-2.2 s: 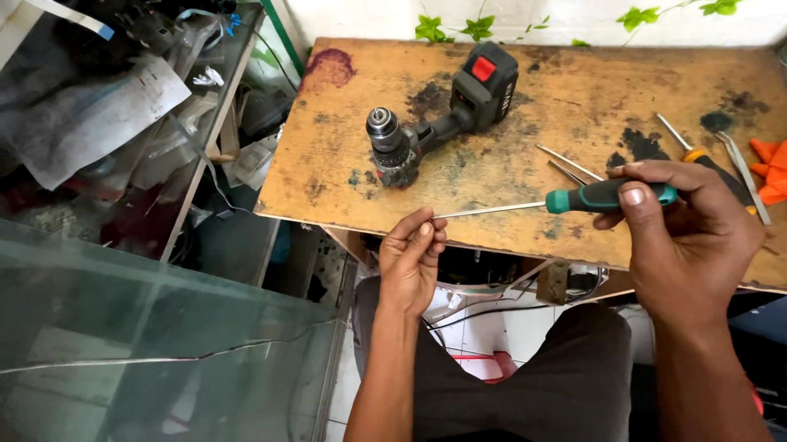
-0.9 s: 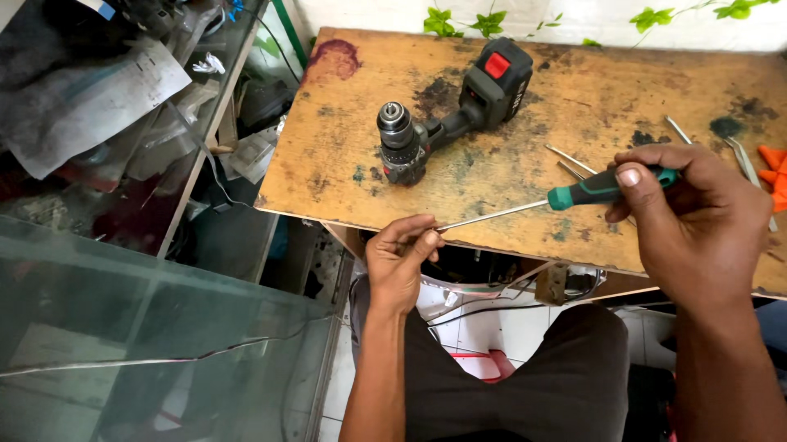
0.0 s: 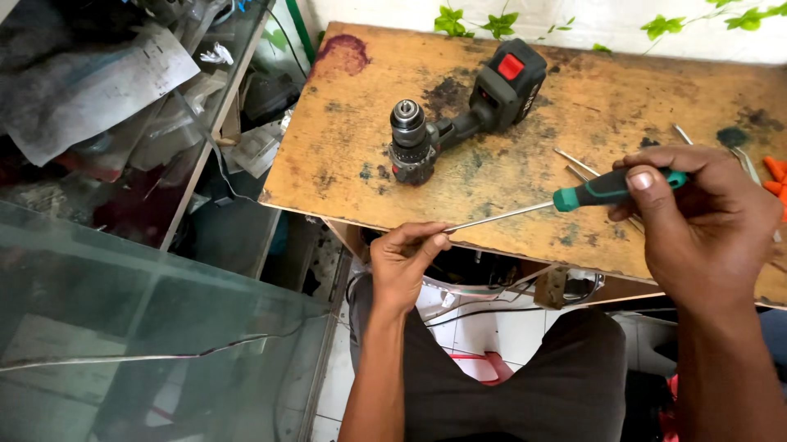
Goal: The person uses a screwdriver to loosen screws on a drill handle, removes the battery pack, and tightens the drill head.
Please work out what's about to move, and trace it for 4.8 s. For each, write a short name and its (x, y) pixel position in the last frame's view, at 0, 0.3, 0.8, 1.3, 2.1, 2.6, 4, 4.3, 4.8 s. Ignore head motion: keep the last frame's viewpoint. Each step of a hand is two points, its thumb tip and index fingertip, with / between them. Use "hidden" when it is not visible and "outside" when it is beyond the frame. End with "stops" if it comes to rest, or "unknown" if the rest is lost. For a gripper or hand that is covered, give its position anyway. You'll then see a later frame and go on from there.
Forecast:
large green and black screwdriver: (573, 198) (553, 172) hidden hidden (392, 52) hidden (417, 109) stops
black and red cordless drill: (464, 123) (464, 123) (464, 123) (464, 123) (464, 123) (510, 91) (444, 150) (449, 141) (442, 150)
left hand: (444, 236)/(442, 227) (445, 216)/(438, 201) (444, 177)/(436, 168) (437, 182)/(430, 182) (418, 176)/(410, 169) (428, 118)/(403, 76) (434, 116)/(421, 117) stops
right hand: (639, 172)/(644, 156) (608, 133)/(613, 125) (326, 130)/(317, 103) (295, 136)/(285, 155) (377, 113)/(380, 73) (321, 31)/(423, 66) (434, 16)/(415, 32) (409, 56)/(455, 61) (388, 37)/(439, 45)

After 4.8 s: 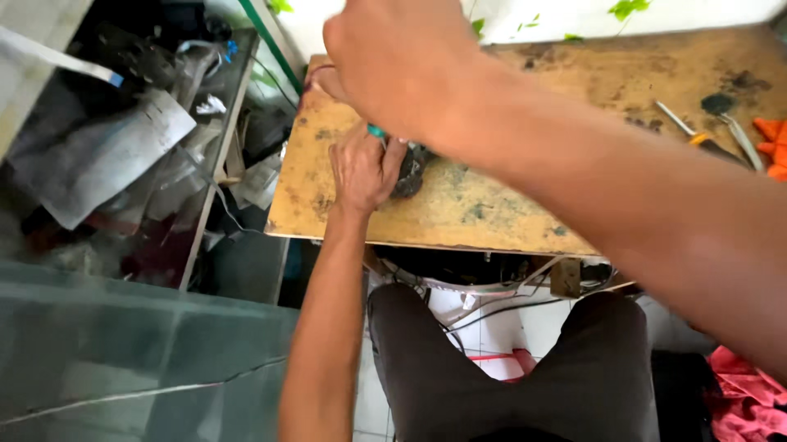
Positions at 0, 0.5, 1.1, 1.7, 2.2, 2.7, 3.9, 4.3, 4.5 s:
large green and black screwdriver: (375, 130) (376, 130) (378, 131) (379, 125) (378, 130) hidden (514, 82) (692, 182) (738, 211)
black and red cordless drill: (414, 162) (421, 160) (422, 159) (431, 145) (437, 156) (488, 103) (378, 137) stops
left hand: (400, 134)/(389, 138) (399, 133)/(383, 140) (402, 132)/(391, 131) (402, 134)/(393, 135) (404, 138)/(389, 142) (418, 183)/(393, 173) (449, 213)/(429, 187) (494, 161)/(492, 142) (503, 167)/(530, 146)
right hand: (341, 73)/(386, 73) (319, 69)/(379, 73) (316, 76)/(401, 82) (351, 110)/(396, 86) (352, 100)/(366, 75) (323, 122)/(330, 92) (518, 68)/(531, 60) (771, 173)/(776, 172) outside

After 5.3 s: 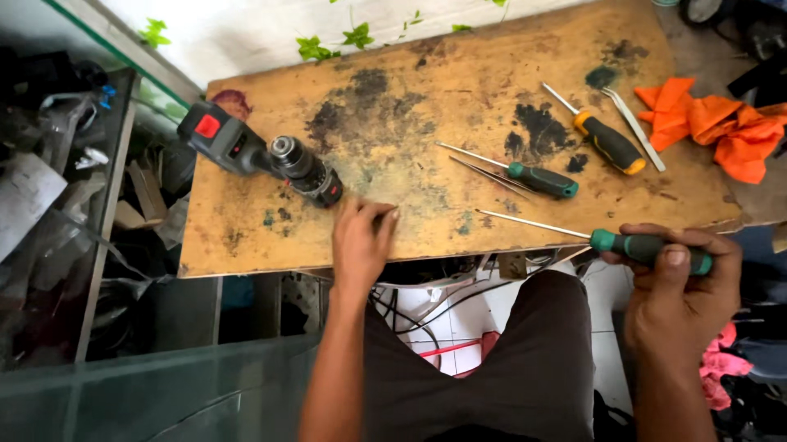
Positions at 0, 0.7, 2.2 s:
large green and black screwdriver: (606, 242) (511, 255) (309, 182)
left hand: (397, 212)/(390, 206) (369, 245)/(370, 230) (342, 191)/(347, 175)
right hand: (674, 248)/(681, 241) (572, 258)/(578, 245) (320, 167)/(323, 143)

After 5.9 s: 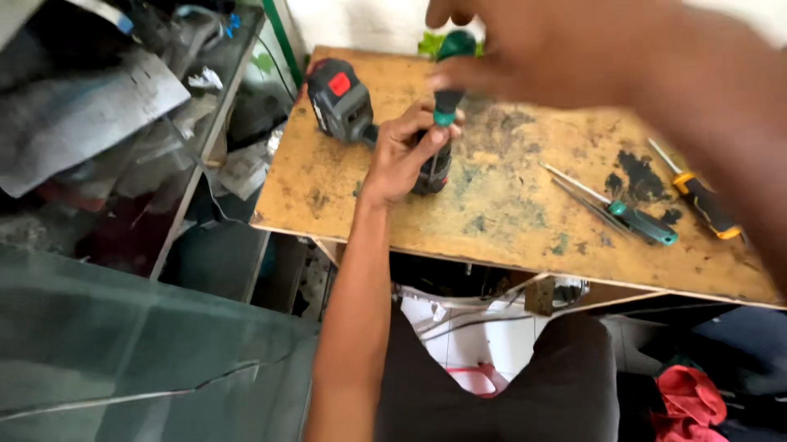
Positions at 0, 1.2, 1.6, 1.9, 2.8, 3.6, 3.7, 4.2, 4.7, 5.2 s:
large green and black screwdriver: (444, 114) (458, 121) (451, 122) (460, 114) (459, 120) (462, 115) (456, 115) (458, 120) (766, 181) (743, 279)
black and red cordless drill: (369, 130) (377, 130) (371, 128) (377, 125) (373, 124) (371, 123) (373, 125) (385, 111) (403, 127) (403, 127)
left hand: (443, 136)/(457, 135) (451, 138)/(461, 133) (447, 134)/(451, 131) (449, 132)/(457, 131) (450, 136)/(449, 135) (441, 135)/(440, 132) (443, 134)/(441, 138) (435, 133)/(438, 129) (515, 176)/(512, 166) (535, 185)/(531, 186)
right hand: (424, 67)/(468, 34) (433, 61)/(515, 65) (425, 54)/(485, 64) (424, 57)/(511, 66) (418, 68)/(505, 62) (439, 81)/(426, 40) (424, 71)/(444, 49) (438, 85)/(434, 31) outside outside

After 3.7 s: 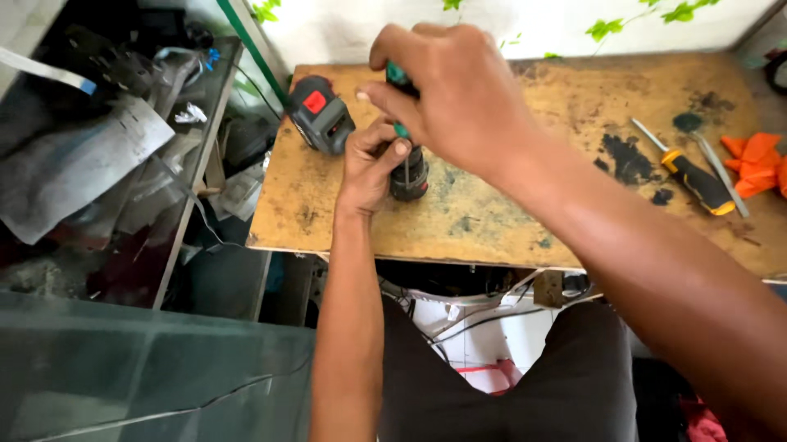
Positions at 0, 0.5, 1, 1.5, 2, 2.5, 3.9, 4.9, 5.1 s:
large green and black screwdriver: (402, 128) (401, 134) (693, 168) (720, 261) (686, 250) (668, 248) (554, 242) (543, 237) (543, 237)
black and red cordless drill: (349, 138) (360, 122) (380, 137) stops
tiny dark screw: hidden hidden hidden hidden (518, 219) (506, 219) (420, 242) (414, 240) (413, 241)
left hand: (408, 142)/(407, 146) (401, 141)/(405, 137) (485, 176)/(481, 166) (515, 179)/(512, 180) (512, 224)/(509, 215) (502, 225)/(500, 214) (414, 245)/(409, 228) (408, 244)/(403, 226) (409, 245)/(402, 226)
right hand: (364, 90)/(381, 67) (377, 103)/(362, 54) (741, 175)/(786, 118) outside (769, 262)/outside (750, 256)/(785, 227) (617, 240)/(645, 208) (600, 233)/(632, 201) (601, 232)/(632, 200)

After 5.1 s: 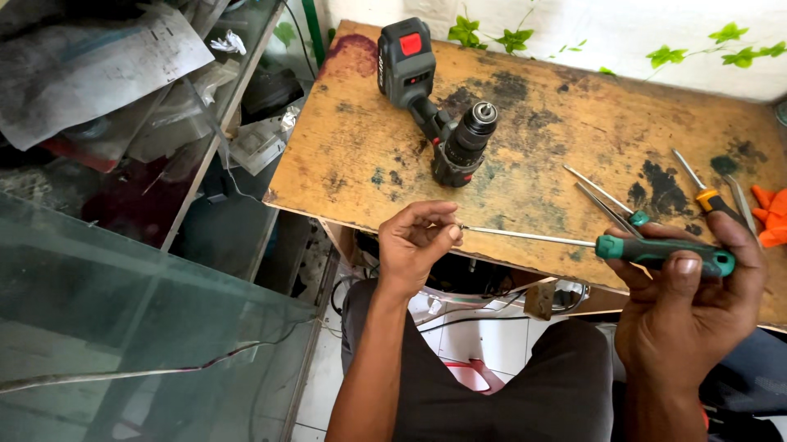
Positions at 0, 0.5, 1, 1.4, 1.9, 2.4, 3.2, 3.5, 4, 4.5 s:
large green and black screwdriver: (611, 247) (602, 202) (494, 75) (534, 80) (544, 80) (516, 72) (489, 78) (482, 67) (470, 78) (466, 78)
left hand: (456, 231)/(453, 209) (456, 219)/(455, 191) (432, 149)/(428, 142) (439, 147)/(438, 134) (438, 151)/(442, 146) (438, 150)/(444, 143) (439, 149)/(431, 135) (437, 149)/(432, 133) (466, 121)/(462, 103) (469, 114)/(469, 95)
right hand: (685, 252)/(720, 225) (684, 182)/(727, 142) (508, 40)/outside (557, 45)/outside (563, 43)/outside (517, 33)/outside (473, 51)/outside (474, 17)/outside (412, 14)/(526, 41) (426, 9)/outside

